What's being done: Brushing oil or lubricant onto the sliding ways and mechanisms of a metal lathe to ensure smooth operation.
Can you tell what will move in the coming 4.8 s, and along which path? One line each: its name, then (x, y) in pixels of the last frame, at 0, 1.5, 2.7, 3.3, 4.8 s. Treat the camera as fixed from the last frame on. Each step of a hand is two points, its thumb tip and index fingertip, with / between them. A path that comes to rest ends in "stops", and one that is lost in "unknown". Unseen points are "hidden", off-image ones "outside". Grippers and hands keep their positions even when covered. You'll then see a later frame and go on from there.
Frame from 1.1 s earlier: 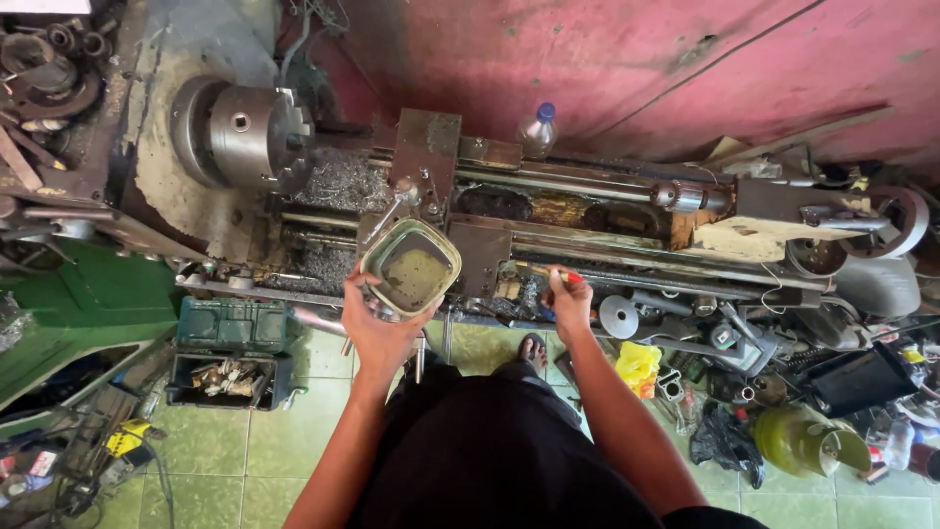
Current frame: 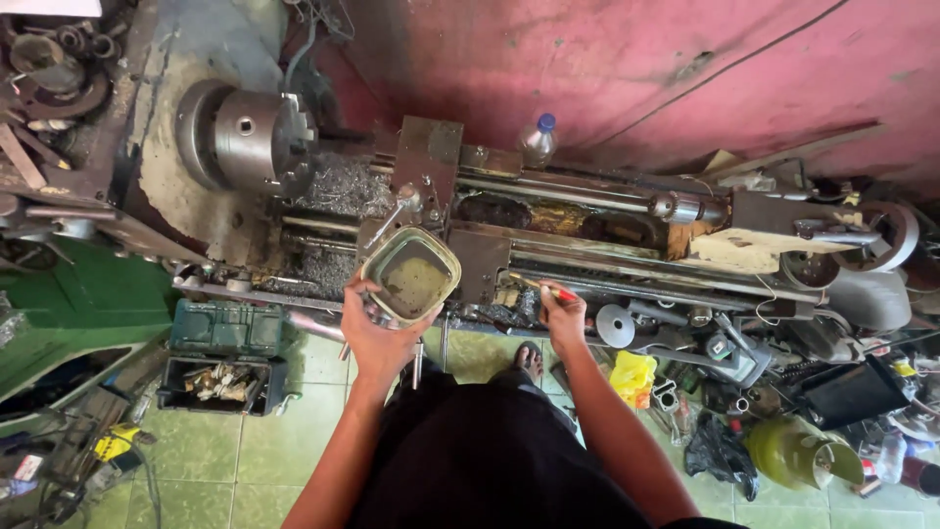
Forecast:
square plastic oil container: (411, 273) (425, 281) (477, 291) (475, 293) (502, 300)
paintbrush with red-tipped handle: (540, 287) (565, 258) (634, 265) (650, 267) (552, 292)
left hand: (434, 309)/(374, 291) (444, 320)/(391, 299) (480, 338)/(440, 305) (480, 337)/(439, 306) (506, 341)/(469, 302)
right hand: (542, 287)/(540, 283) (553, 251)/(556, 252) (629, 266)/(623, 264) (652, 265)/(658, 265) (544, 299)/(544, 297)

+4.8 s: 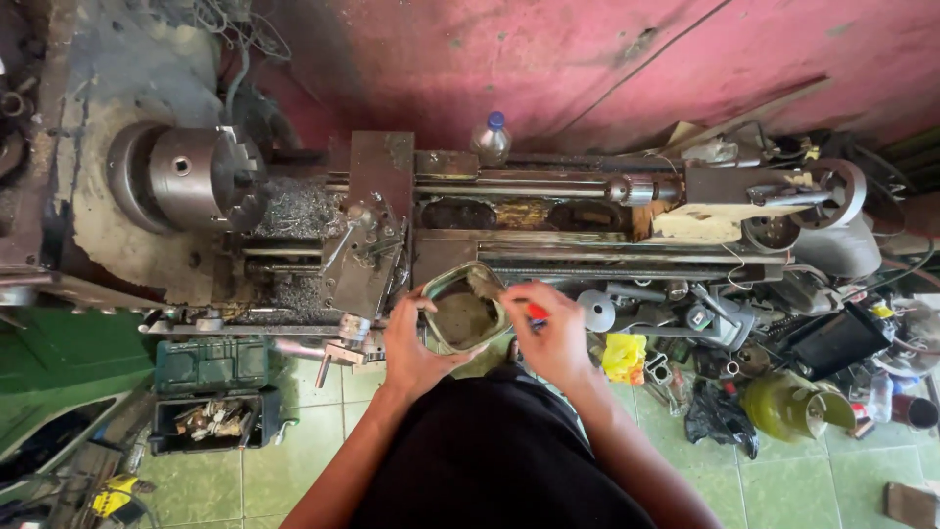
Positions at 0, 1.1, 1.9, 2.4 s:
square plastic oil container: (464, 309) (444, 312) (428, 331) (423, 327)
paintbrush with red-tipped handle: (508, 297) (525, 251) (448, 224) (587, 247)
left hand: (474, 349)/(431, 315) (452, 352)/(408, 323) (446, 368)/(394, 338) (440, 368)/(388, 339)
right hand: (501, 304)/(500, 303) (524, 252)/(524, 254) (436, 223)/(439, 222) (590, 246)/(590, 246)

